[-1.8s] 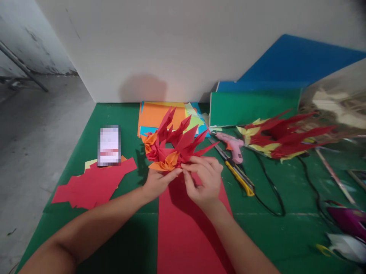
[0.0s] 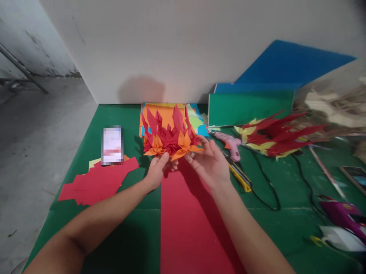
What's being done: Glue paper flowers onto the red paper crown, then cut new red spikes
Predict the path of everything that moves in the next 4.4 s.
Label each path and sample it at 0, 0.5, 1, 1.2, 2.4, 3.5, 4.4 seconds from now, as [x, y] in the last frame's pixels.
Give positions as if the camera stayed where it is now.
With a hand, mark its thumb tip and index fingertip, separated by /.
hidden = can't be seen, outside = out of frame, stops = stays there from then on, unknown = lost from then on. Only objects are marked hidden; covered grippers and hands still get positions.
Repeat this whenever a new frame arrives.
red paper crown with orange flowers: [170, 139] [185, 136] [290, 120] [281, 123] stops
left hand: [169, 151]/[175, 158] [187, 164]/[188, 170] [186, 165]/[187, 171] [181, 162]/[184, 164] [179, 157]/[173, 160] [181, 155]/[174, 159] [146, 116]/[151, 117]
right hand: [209, 139]/[197, 137] [197, 147]/[208, 132] [272, 143]/[305, 129] [232, 149]/[236, 135] [175, 136]/[173, 126] [181, 124]/[173, 126] [174, 121]/[174, 125]

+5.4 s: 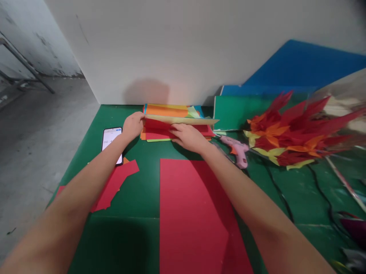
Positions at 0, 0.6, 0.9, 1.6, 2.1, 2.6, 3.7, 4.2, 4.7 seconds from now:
stack of colored paper: [174, 115] [174, 114] [175, 114] [176, 124] [178, 119] stops
red paper sheet: [197, 215] [197, 215] [197, 215] [197, 215] [197, 215] [197, 215] [197, 215] [195, 211] [193, 207]
bunch of red paper sheets: [161, 129] [163, 126] [167, 128] [176, 174] [181, 209] [179, 216] [198, 144] [193, 159] [189, 175]
left hand: [139, 121]/[148, 122] [137, 123]/[148, 120] [138, 124]/[149, 120] [140, 130]/[150, 129] [169, 150]/[168, 150] [168, 160]/[172, 146] [159, 138]/[163, 134] unknown
right hand: [174, 137]/[170, 132] [174, 132]/[174, 135] [175, 133]/[177, 135] [180, 199]/[182, 207] [228, 227]/[205, 225] [229, 248]/[213, 245] [199, 180]/[198, 165] unknown

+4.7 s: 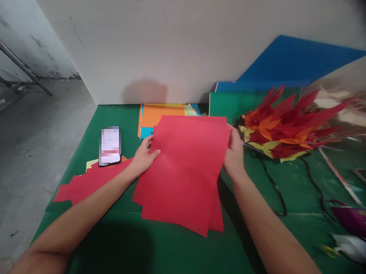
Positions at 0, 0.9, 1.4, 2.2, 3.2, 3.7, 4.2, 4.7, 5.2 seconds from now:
bunch of red paper sheets: [183, 169] [176, 173] [175, 126] stops
red paper sheet: hidden [171, 179] [169, 180] [174, 181] [175, 179] [175, 175] [177, 174] [177, 181] [182, 173]
left hand: [160, 149]/[156, 136] [167, 152]/[162, 154] [162, 138]/[163, 143] outside [176, 154]/[170, 141] [178, 138]/[170, 144] [178, 159]/[171, 143] [181, 158]/[178, 157] [179, 148]/[168, 154]
right hand: [213, 138]/[218, 122] [193, 205]/[180, 170] [193, 187]/[189, 175] [199, 181]/[193, 179] [199, 159]/[193, 163] [198, 137]/[199, 145] [188, 150]/[195, 148] [190, 156]/[196, 163] [204, 150]/[206, 137]

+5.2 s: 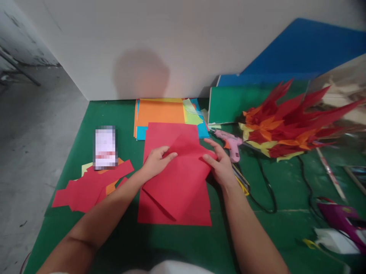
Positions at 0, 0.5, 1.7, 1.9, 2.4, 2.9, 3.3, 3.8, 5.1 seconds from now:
red paper sheet: [178, 177] [177, 179] [181, 173] [182, 173] [182, 171] [177, 163] stops
left hand: [176, 152]/[164, 158] [176, 154]/[167, 160] [177, 158]/[178, 149] [177, 159]/[180, 151] [176, 157]/[181, 150] [169, 152]/[173, 144] [168, 153]/[171, 145] stops
right hand: [202, 154]/[204, 139] [199, 153]/[204, 139] [195, 155]/[193, 150] [194, 155]/[192, 150] [195, 153]/[193, 149] [186, 162]/[179, 150] [181, 165]/[171, 158] [181, 166]/[171, 159] [195, 162]/[187, 154]

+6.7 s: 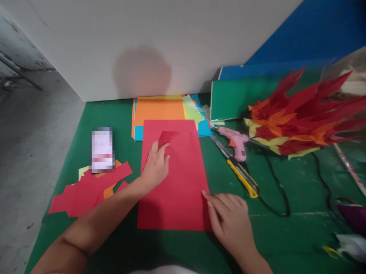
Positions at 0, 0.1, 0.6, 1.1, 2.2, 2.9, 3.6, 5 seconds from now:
bunch of red paper sheets: [170, 126] [170, 126] [170, 126] [159, 136] [162, 134] [160, 131] stops
red paper sheet: [180, 165] [179, 164] [178, 165] [162, 161] [162, 164] [162, 163] [162, 162] hidden
yellow utility knife: [237, 172] [237, 172] [232, 166] [226, 172] [223, 188] [208, 187] [210, 186] [198, 164]
left hand: [167, 154]/[168, 144] [163, 152]/[164, 140] [182, 170]/[191, 160] [179, 163]/[182, 154] [178, 161]/[182, 157] [180, 161]/[183, 151] [179, 161]/[181, 147] unknown
right hand: [211, 200]/[203, 194] [220, 196]/[216, 200] [236, 173]/[240, 172] [240, 176]/[233, 169] [229, 192]/[220, 183] [209, 189]/[200, 179] [213, 189]/[204, 182] [202, 168]/[196, 161]

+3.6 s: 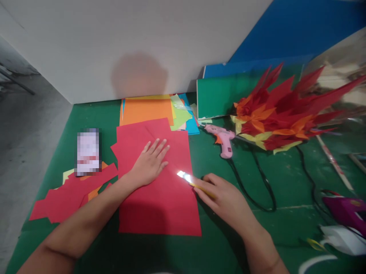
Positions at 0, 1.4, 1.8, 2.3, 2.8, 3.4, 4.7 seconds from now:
bunch of red paper sheets: [145, 133] [145, 133] [145, 133] [145, 133] [145, 133] [145, 133] [181, 135]
yellow utility knife: [196, 183] [184, 163] [177, 154] [169, 144] [164, 140] [190, 135] hidden
right hand: [198, 187]/[191, 180] [188, 166]/[183, 160] [181, 157]/[176, 151] [171, 146]/[167, 141] [165, 143]/[162, 136] [190, 138]/[192, 129] [204, 128]/[212, 119]

